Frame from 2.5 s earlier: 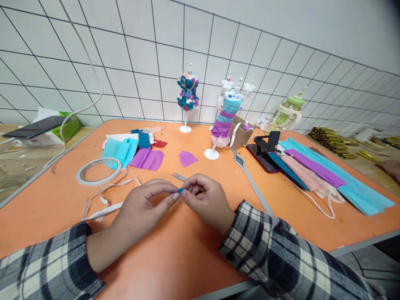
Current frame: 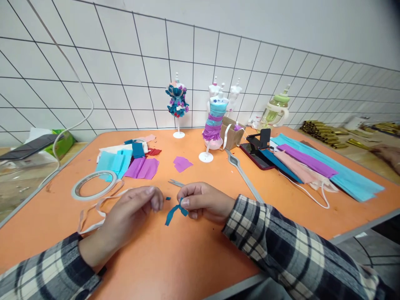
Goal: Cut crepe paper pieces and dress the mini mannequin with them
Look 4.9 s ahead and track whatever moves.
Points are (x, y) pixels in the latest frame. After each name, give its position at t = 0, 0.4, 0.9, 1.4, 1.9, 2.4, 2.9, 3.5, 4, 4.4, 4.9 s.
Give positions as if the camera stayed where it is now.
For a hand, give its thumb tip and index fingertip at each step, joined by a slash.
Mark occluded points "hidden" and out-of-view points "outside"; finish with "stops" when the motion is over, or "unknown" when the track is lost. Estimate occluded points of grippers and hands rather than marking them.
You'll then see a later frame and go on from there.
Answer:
teal crepe paper strip: (176, 209) (172, 210) (175, 200) (176, 199) (172, 212) (173, 213) (174, 207) (176, 209) (169, 191) (171, 195) (171, 196)
left hand: (154, 187)/(157, 212) (172, 208)/(178, 217) (175, 209)/(176, 214) (177, 209)/(177, 215) (174, 204)/(175, 206) (175, 207)/(175, 216) (174, 202)/(174, 210) (177, 209)/(178, 213) (165, 192)/(169, 193) (166, 196)/(168, 194) (168, 198)/(170, 197)
right hand: (177, 206)/(179, 204) (174, 210)/(177, 206) (173, 200)/(179, 197) (177, 198)/(179, 197) (174, 213)/(179, 211) (176, 210)/(178, 209) (172, 207)/(178, 202) (178, 212)/(180, 211) (185, 202)/(170, 207) (183, 197)/(177, 207) (182, 197)/(178, 206)

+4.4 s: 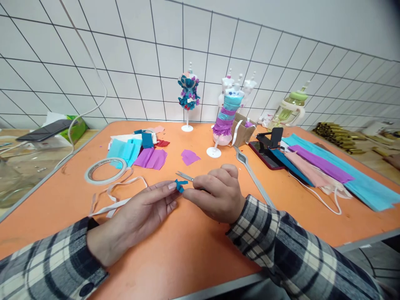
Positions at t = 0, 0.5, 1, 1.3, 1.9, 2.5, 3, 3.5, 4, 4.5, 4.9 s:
right hand: (192, 189)/(186, 198) (192, 188)/(188, 197) (197, 191)/(183, 198) (192, 192)/(186, 197) (186, 194)/(184, 199) (185, 195)/(182, 198) (185, 190)/(189, 184) (186, 186)/(194, 182) (187, 185)/(190, 182) (188, 182)/(186, 177) (186, 197)/(180, 182)

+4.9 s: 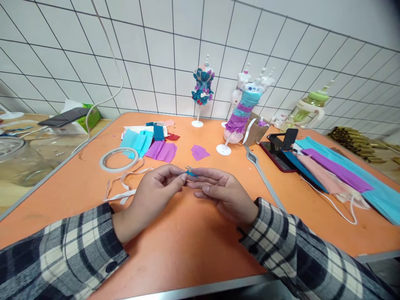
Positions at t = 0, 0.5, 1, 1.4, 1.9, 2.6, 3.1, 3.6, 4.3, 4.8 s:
teal crepe paper strip: (191, 174) (192, 179) (193, 183) (193, 182) (194, 182) (195, 183) (192, 179) stops
left hand: (188, 176)/(187, 179) (191, 180)/(190, 184) (192, 184)/(193, 187) (193, 182)/(193, 187) (193, 183)/(193, 188) (195, 184)/(195, 188) (192, 179)/(191, 184) (190, 178)/(190, 183) stops
right hand: (199, 190)/(193, 175) (200, 182)/(193, 183) (198, 185)/(196, 184) (196, 185)/(194, 186) (197, 183)/(196, 185) (199, 182)/(202, 184) (197, 185)/(197, 181) (199, 185)/(194, 186) (197, 188)/(196, 190) (199, 196)/(194, 189)

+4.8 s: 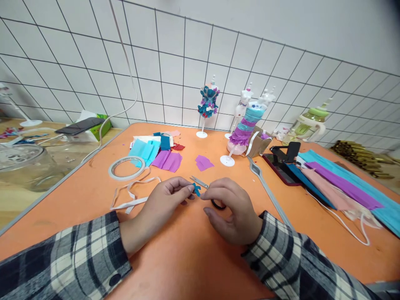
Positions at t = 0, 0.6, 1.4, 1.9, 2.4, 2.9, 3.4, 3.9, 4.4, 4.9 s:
teal crepe paper strip: (196, 190) (198, 192) (197, 188) (199, 188) (200, 193) (204, 197) (201, 193) (200, 193) (202, 190) (201, 187)
left hand: (196, 188)/(194, 193) (196, 190)/(194, 196) (195, 188)/(194, 192) (197, 190)/(196, 193) (199, 193)/(198, 197) (202, 199)/(203, 202) (199, 193)/(200, 196) (199, 193)/(199, 194) stops
right hand: (206, 207)/(201, 200) (205, 198)/(201, 204) (206, 194)/(203, 196) (206, 191)/(205, 191) (203, 192)/(206, 196) (206, 188)/(209, 195) (205, 197)/(206, 201) (203, 197)/(200, 196) (203, 194)/(199, 192) (206, 191)/(204, 191)

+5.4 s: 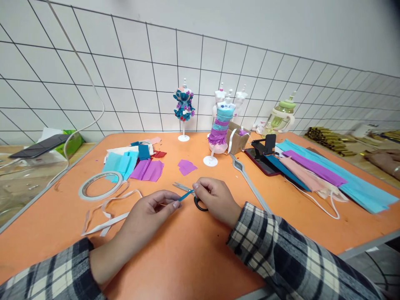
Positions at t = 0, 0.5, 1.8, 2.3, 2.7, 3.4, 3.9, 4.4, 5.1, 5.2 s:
teal crepe paper strip: (186, 195) (187, 194) (180, 195) (183, 184) (188, 185) (172, 204) (222, 159) stops
large purple crepe paper piece: (147, 170) (147, 170) (147, 170) (147, 170) (147, 170) (154, 174) (152, 188) (159, 181) (159, 200) (161, 204)
left hand: (181, 203)/(181, 202) (182, 204)/(181, 201) (171, 193)/(173, 197) (178, 190)/(178, 188) (178, 185)/(179, 190) (144, 186)/(148, 190) (148, 186)/(147, 188) (154, 176)/(165, 179) (157, 178)/(158, 189) (162, 181)/(163, 193)
right hand: (194, 185)/(200, 199) (197, 179)/(201, 193) (188, 197)/(183, 196) (188, 188)/(179, 191) (193, 179)/(195, 185) (179, 208)/(177, 209) (210, 174)/(204, 176) (224, 169)/(215, 166) (174, 203)/(166, 194) (173, 190)/(169, 190)

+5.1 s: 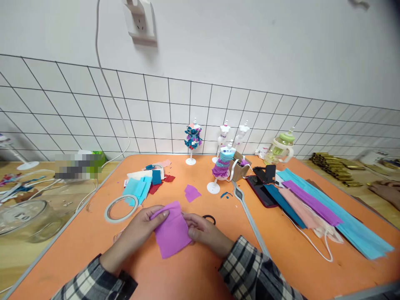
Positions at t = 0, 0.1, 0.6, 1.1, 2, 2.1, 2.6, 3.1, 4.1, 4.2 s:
large purple crepe paper piece: (171, 229) (172, 234) (186, 229) (161, 208) (165, 219) (166, 221) (160, 209) (158, 199) (167, 220) (177, 231)
black-handled scissors: (208, 219) (208, 219) (208, 219) (208, 219) (208, 219) (208, 219) (208, 219) (196, 222) (201, 207) (204, 206)
left hand: (170, 211)/(170, 219) (175, 216)/(174, 223) (171, 215)/(194, 214) (162, 212)/(164, 203) (168, 217)/(171, 208) (169, 217)/(173, 208) (166, 215)/(161, 210) (155, 209)/(152, 208) (171, 249)/(174, 243) (174, 259)/(184, 251)
right hand: (184, 238)/(176, 225) (183, 226)/(179, 221) (195, 209)/(194, 211) (229, 193)/(224, 186) (240, 176)/(239, 186) (245, 166)/(242, 173) (225, 191)/(222, 189) (208, 228)/(197, 221) (195, 213)/(198, 207) (196, 214)/(199, 208)

